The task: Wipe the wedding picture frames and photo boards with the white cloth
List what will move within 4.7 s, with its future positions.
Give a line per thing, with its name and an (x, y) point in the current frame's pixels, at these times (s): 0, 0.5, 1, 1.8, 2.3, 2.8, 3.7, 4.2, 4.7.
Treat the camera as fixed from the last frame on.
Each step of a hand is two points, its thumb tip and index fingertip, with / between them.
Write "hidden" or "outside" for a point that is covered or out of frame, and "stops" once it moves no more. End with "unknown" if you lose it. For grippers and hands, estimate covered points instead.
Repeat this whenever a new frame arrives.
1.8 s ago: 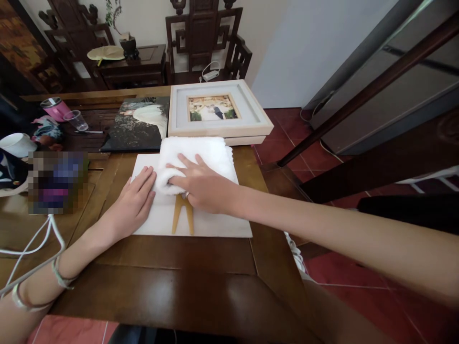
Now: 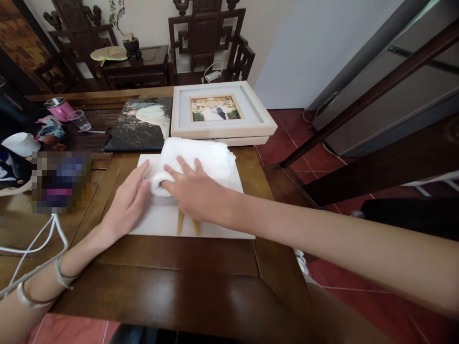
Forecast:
fluffy white cloth: (195, 167) (186, 234) (178, 167) (234, 163) (250, 235) (245, 190) (252, 217) (236, 175) (259, 243)
left hand: (149, 182)/(151, 163) (140, 175)/(153, 167) (159, 195)/(163, 189) (157, 195)/(160, 179) stops
right hand: (182, 191)/(163, 183) (177, 272)/(161, 270) (168, 176)/(153, 179) (236, 178)/(215, 178) (253, 282)/(214, 269) (248, 223)/(216, 219) (254, 261)/(222, 255) (260, 199)/(236, 204) (279, 285)/(232, 282)

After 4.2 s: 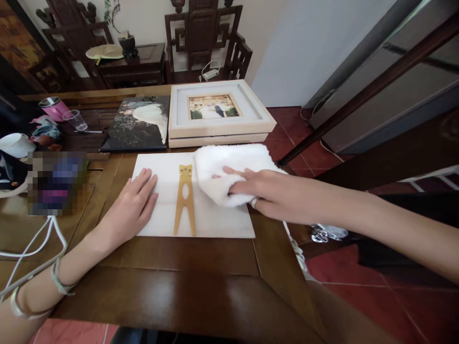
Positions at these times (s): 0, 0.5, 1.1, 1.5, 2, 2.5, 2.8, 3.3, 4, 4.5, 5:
fluffy white cloth: (235, 174) (259, 244) (245, 203) (233, 187) (211, 234) (206, 170) (207, 198) (201, 183) (199, 229) (182, 191) (200, 202)
right hand: (260, 199)/(235, 203) (280, 286)/(232, 284) (247, 254)/(212, 235) (239, 217)/(204, 211) (202, 290)/(186, 280) (213, 197)/(180, 192) (186, 233)/(175, 227) (196, 213)/(170, 206) (182, 285)/(170, 266) (168, 226)/(158, 222) (211, 233)/(189, 245)

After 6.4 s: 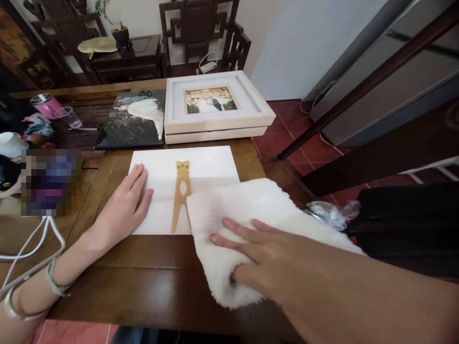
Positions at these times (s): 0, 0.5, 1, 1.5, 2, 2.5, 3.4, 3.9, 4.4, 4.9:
fluffy white cloth: (251, 237) (240, 164) (244, 222) (235, 193) (236, 208) (232, 241) (224, 218) (223, 179) (216, 225) (207, 183)
right hand: (267, 282)/(225, 279) (252, 187)/(219, 189) (276, 258)/(244, 271) (252, 226)/(214, 231) (254, 239)/(213, 246) (260, 286)/(216, 293) (235, 271)/(199, 253) (226, 212)/(196, 203) (209, 277)/(192, 266) (197, 218)/(177, 209)

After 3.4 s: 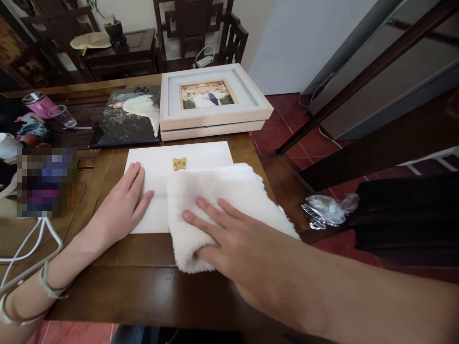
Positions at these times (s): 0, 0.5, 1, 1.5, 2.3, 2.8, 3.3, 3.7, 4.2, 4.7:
fluffy white cloth: (221, 215) (219, 175) (213, 222) (203, 180) (172, 169) (188, 164) (176, 155) (238, 163) (230, 171) (234, 208)
right hand: (232, 268)/(196, 251) (222, 208)/(192, 200) (206, 275)/(189, 265) (193, 215)/(173, 207) (158, 201)/(147, 199) (191, 187)/(170, 192) (171, 155)/(164, 163) (250, 196)/(223, 196) (241, 200)/(211, 201) (227, 242)/(224, 246)

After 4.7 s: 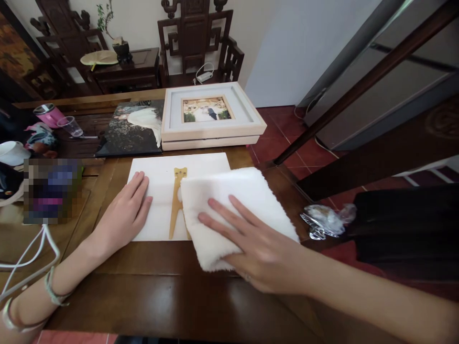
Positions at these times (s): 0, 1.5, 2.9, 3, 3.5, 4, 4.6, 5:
fluffy white cloth: (233, 218) (203, 194) (187, 175) (186, 177) (182, 229) (163, 165) (225, 165) (232, 202)
left hand: (151, 197)/(148, 179) (151, 198)/(149, 179) (144, 193)/(145, 172) (135, 184)/(132, 162) (133, 183)/(141, 171) (153, 197)/(154, 186) (152, 197)/(147, 177) (152, 198)/(147, 178)
right hand: (226, 250)/(224, 254) (180, 231)/(170, 223) (171, 205)/(157, 195) (166, 207)/(153, 197) (167, 273)/(154, 259) (140, 177)/(139, 183) (216, 179)/(206, 181) (236, 232)/(223, 243)

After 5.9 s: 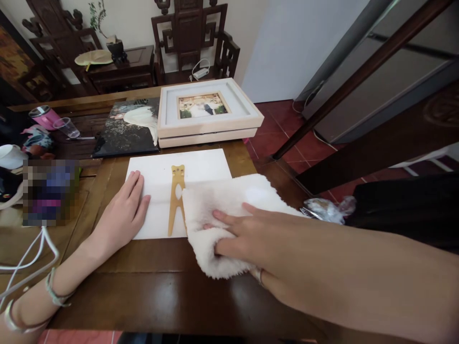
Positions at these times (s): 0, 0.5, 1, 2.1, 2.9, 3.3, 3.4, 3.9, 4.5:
fluffy white cloth: (235, 222) (229, 173) (226, 188) (217, 171) (199, 182) (194, 212) (193, 197) (198, 220) (195, 185)
right hand: (262, 255)/(237, 271) (229, 210)/(196, 199) (231, 219)/(199, 213) (206, 204)/(186, 191) (186, 217)/(169, 207) (182, 255)/(167, 245) (186, 234)/(165, 224) (192, 282)/(170, 257) (188, 227)/(169, 213)

